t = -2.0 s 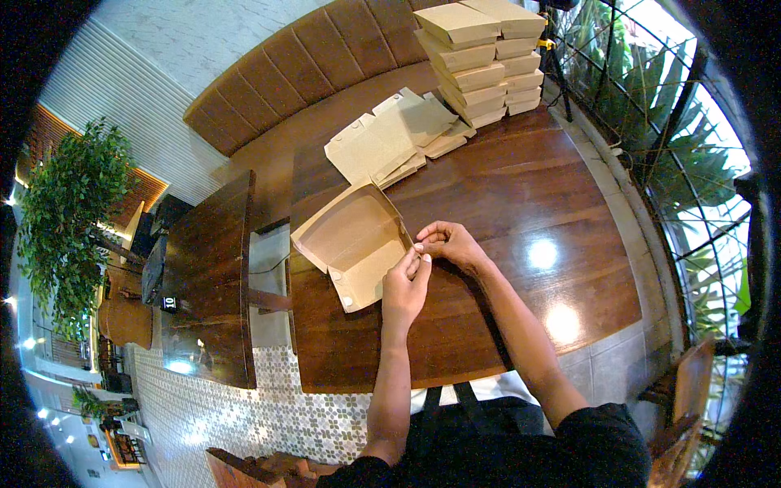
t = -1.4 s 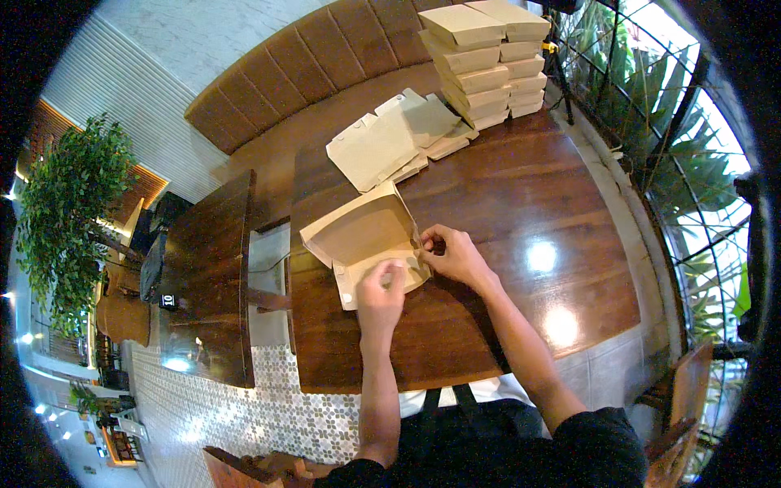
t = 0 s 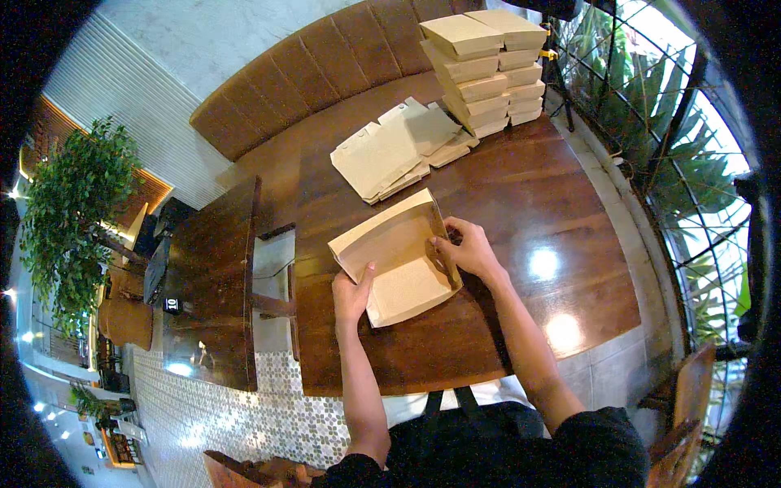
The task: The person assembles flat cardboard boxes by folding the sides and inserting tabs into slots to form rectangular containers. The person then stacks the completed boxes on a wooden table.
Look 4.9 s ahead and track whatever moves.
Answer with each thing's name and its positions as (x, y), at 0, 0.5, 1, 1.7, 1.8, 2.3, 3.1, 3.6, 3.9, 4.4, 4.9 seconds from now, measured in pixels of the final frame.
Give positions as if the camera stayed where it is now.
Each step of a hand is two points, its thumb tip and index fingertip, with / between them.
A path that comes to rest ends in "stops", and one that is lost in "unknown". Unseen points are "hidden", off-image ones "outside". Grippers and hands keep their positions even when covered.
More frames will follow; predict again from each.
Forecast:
brown cardboard food box: (398, 259) (405, 256) (405, 261) (394, 249) (392, 251) (386, 253) (391, 274) (394, 273) (395, 272) (387, 282) (386, 295)
left hand: (372, 264)/(365, 265) (366, 264)/(358, 253) (345, 274)/(356, 252) (362, 278)/(345, 250) (362, 280)/(343, 251) (378, 286)/(348, 258) (404, 305)/(367, 264) (402, 298)/(393, 261) (406, 302)/(387, 266) (362, 322)/(342, 289) (398, 309)/(391, 272)
right hand: (441, 240)/(439, 229) (455, 227)/(449, 211) (450, 231)/(436, 218) (432, 245)/(431, 224) (431, 247)/(430, 223) (416, 265)/(417, 210) (413, 300)/(403, 252) (409, 292)/(404, 261) (408, 297)/(401, 266) (420, 285)/(409, 247) (407, 297)/(397, 264)

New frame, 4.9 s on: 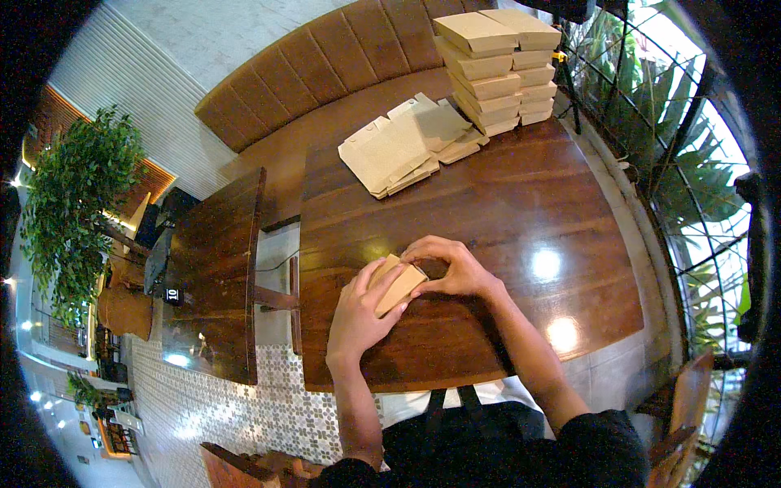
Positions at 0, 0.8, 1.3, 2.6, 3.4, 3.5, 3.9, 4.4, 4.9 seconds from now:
brown cardboard food box: (393, 290) (387, 313) (387, 316) (376, 316) (374, 315) (373, 314) (376, 311) (380, 310) (384, 311)
left hand: (404, 305)/(399, 267) (404, 313)/(392, 270) (412, 312)/(395, 275) (405, 306)/(387, 289) (402, 307)/(389, 284) (403, 306)/(389, 284) (405, 303)/(390, 283) (402, 292)/(387, 267) (410, 302)/(386, 268)
right hand: (414, 293)/(405, 260) (412, 305)/(404, 278) (413, 308)/(403, 282) (410, 302)/(399, 275) (409, 303)/(396, 267) (409, 304)/(394, 264) (407, 301)/(394, 253) (409, 295)/(398, 267) (411, 302)/(395, 264)

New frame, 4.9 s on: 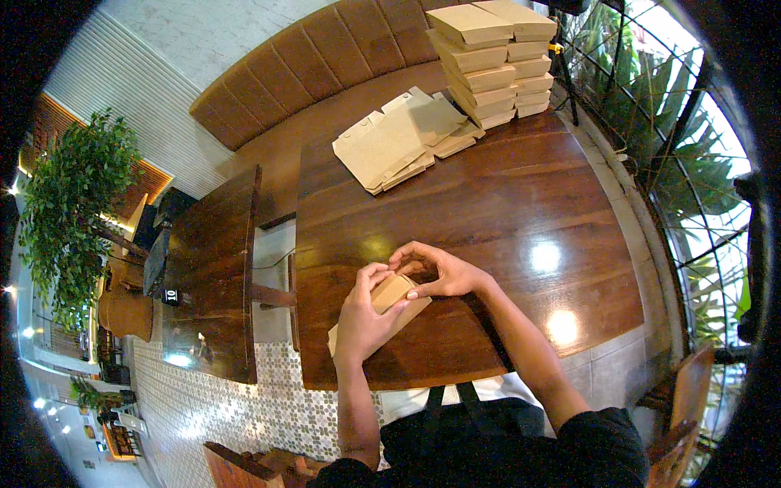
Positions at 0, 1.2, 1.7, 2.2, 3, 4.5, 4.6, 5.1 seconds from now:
brown cardboard food box: (381, 309) (409, 265) (421, 258) (420, 260) (421, 269) (464, 7) stops
left hand: (407, 299)/(381, 265) (361, 256)/(375, 253) (371, 250)/(379, 244) (377, 248)/(381, 243) (398, 283)/(370, 252) (402, 287)/(405, 280) (402, 288)/(405, 280) (398, 274)/(402, 270)
right hand: (408, 299)/(391, 261) (435, 230)/(440, 211) (380, 289)/(375, 253) (420, 224)/(435, 214) (451, 270)/(463, 245) (493, 9)/(511, 7) (486, 8)/(505, 3) (473, 178)/(475, 171)

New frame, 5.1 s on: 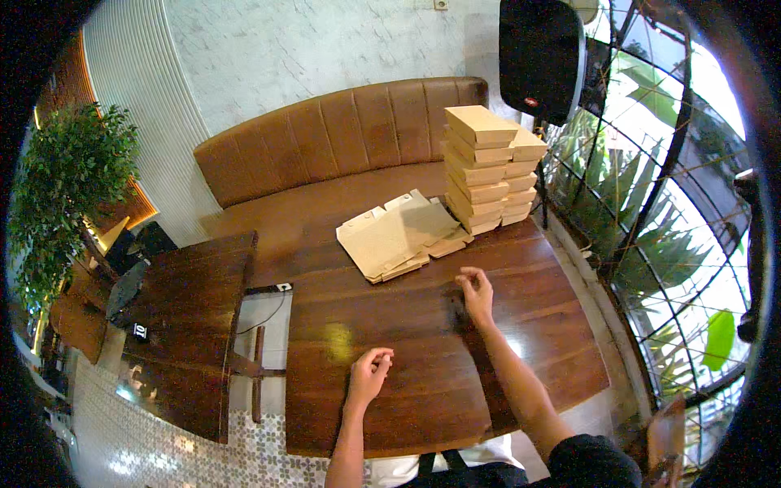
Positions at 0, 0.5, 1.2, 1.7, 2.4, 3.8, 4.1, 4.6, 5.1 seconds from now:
flat cardboard box blank: (395, 233) (396, 231) (365, 331) (405, 353) (406, 350) (438, 366) (440, 355) (452, 346) (451, 346)
left hand: (388, 357)/(391, 353) (403, 261)/(394, 247) (352, 396)/(356, 388) (392, 384)/(384, 370) (434, 309)/(429, 297) (384, 319)/(389, 316) (377, 318)/(380, 315) (389, 321)/(392, 322) (387, 324)/(388, 325)
right hand: (461, 278)/(463, 272) (445, 295)/(445, 292) (452, 289)/(450, 286) (442, 315)/(453, 289) (453, 306)/(454, 299) (403, 313)/(404, 301) (388, 311)/(392, 303) (397, 318)/(397, 312) (395, 324)/(394, 318)

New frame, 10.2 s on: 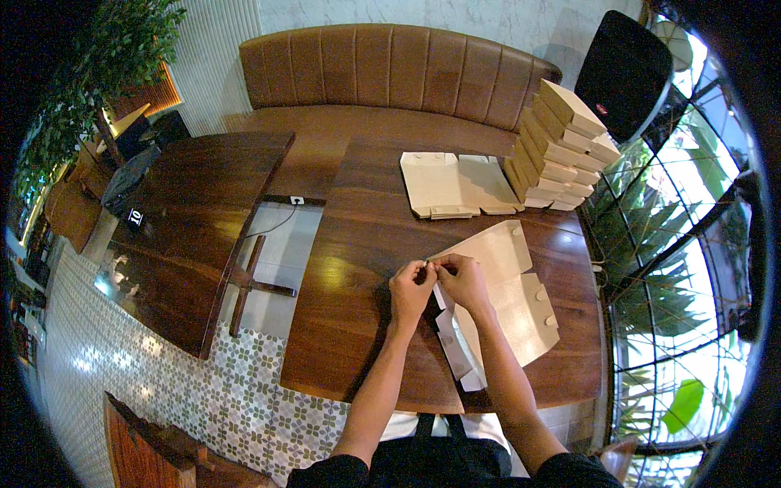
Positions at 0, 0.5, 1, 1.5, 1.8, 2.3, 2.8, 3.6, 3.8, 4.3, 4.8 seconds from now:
flat cardboard box blank: (492, 301) (492, 303) (489, 305) (489, 308) (488, 309) (487, 309) (478, 316) stops
left hand: (432, 265)/(424, 263) (431, 266)/(425, 264) (436, 265)/(429, 265) (435, 266)/(428, 269) (434, 267)/(424, 271) (429, 274)/(419, 276) (423, 271)/(414, 274) (417, 263)/(414, 258) (426, 266)/(422, 259) (425, 260)/(423, 254) (424, 263)/(427, 242)
right hand: (435, 266)/(435, 264) (433, 265)/(434, 265) (436, 265)/(435, 268) (438, 267)/(436, 270) (437, 268)/(437, 270) (430, 277)/(428, 274) (429, 285)/(424, 273) (460, 262)/(457, 252) (433, 263)/(432, 259) (432, 261)/(430, 255) (426, 269)/(429, 260)

